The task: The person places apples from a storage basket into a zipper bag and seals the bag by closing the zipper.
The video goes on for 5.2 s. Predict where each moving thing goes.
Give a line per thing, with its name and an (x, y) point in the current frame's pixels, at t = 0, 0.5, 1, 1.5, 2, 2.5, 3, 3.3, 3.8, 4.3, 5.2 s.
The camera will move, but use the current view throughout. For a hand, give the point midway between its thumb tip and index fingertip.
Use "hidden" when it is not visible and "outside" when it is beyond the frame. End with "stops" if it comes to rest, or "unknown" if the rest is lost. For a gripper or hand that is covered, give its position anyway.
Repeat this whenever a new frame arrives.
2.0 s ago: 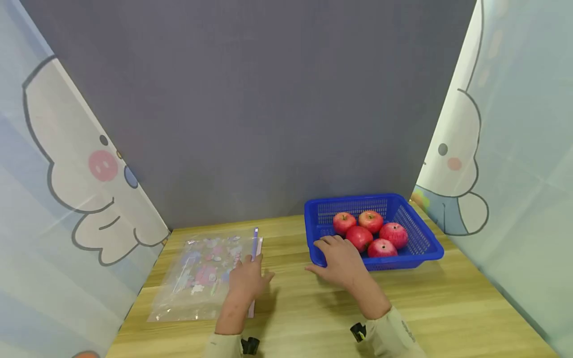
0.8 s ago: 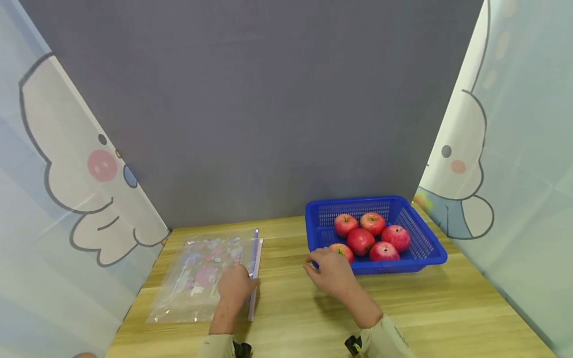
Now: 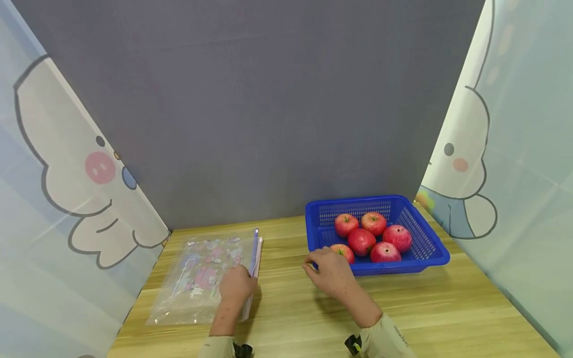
clear zipper bag with pink seal: (208, 280) (209, 280) (211, 279) (218, 278) (227, 277) (233, 276) (239, 274) (243, 273) (247, 273) (274, 281) (272, 275)
left hand: (246, 289) (249, 283) (246, 282) (257, 274) (266, 268) (274, 264) (280, 261) (284, 261) (286, 261) (288, 258) (291, 250)
right hand: (303, 272) (303, 272) (303, 272) (300, 274) (299, 274) (298, 268) (297, 257) (295, 254) (294, 253) (296, 251) (301, 247)

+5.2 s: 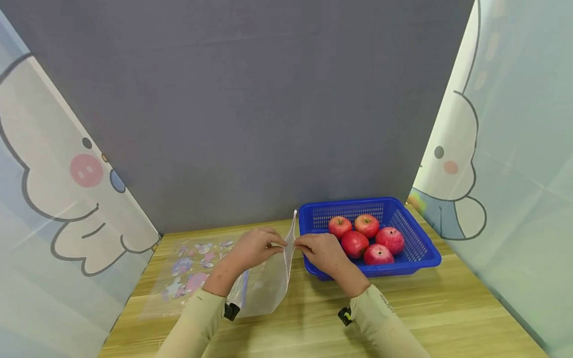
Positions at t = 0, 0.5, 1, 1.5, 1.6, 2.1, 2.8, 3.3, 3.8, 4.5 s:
clear zipper bag with pink seal: (265, 278) (264, 277) (266, 274) (265, 269) (265, 268) (264, 264) (269, 251) (270, 252) (270, 263) (270, 266)
left hand: (284, 253) (281, 247) (277, 245) (274, 239) (272, 236) (266, 233) (255, 225) (253, 227) (261, 234) (262, 235)
right hand: (295, 250) (299, 246) (303, 245) (306, 245) (307, 245) (309, 243) (319, 240) (323, 239) (318, 242) (350, 211)

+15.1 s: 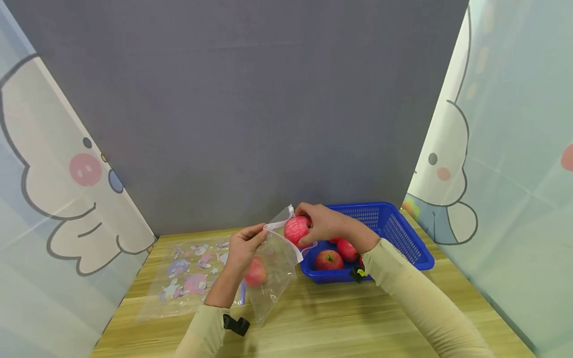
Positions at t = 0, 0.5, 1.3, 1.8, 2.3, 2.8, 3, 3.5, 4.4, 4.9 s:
pinkish-red striped apple: (298, 231) (297, 232) (273, 254) (271, 251) (268, 250) (270, 252) stops
small red apple: (333, 241) (333, 241) (333, 241) (333, 241) (333, 241) (336, 232) (337, 231) (336, 232) (324, 218) (317, 210)
left hand: (265, 231) (264, 231) (264, 231) (258, 225) (251, 224) (251, 227) stops
right hand: (296, 235) (295, 236) (301, 235) (317, 224) (333, 224) (332, 229) (332, 233) (332, 237) (321, 221) (313, 216)

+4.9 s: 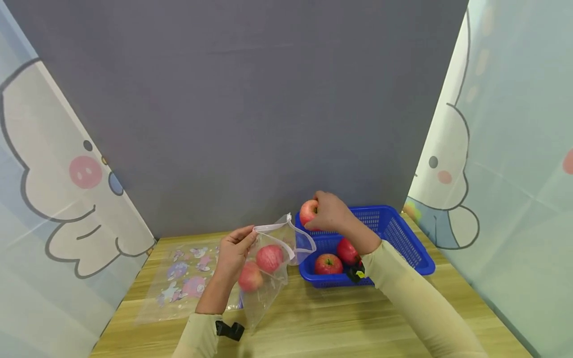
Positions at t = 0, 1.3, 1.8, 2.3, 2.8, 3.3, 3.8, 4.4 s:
red-yellow apple: (250, 277) (250, 277) (250, 278) (247, 278) (246, 278) (245, 280) (250, 287) (258, 288)
pinkish-red striped apple: (269, 259) (269, 259) (269, 259) (261, 257) (260, 257) stops
small red apple: (312, 214) (292, 235) (291, 239) (273, 264) (272, 265) (268, 264) (270, 294) (282, 308)
left hand: (252, 233) (254, 234) (253, 234) (252, 236) (251, 235) (242, 232) (232, 237) (220, 221)
right hand: (311, 219) (288, 245) (288, 246) (291, 248) (288, 262) (286, 250) (281, 239) (289, 247)

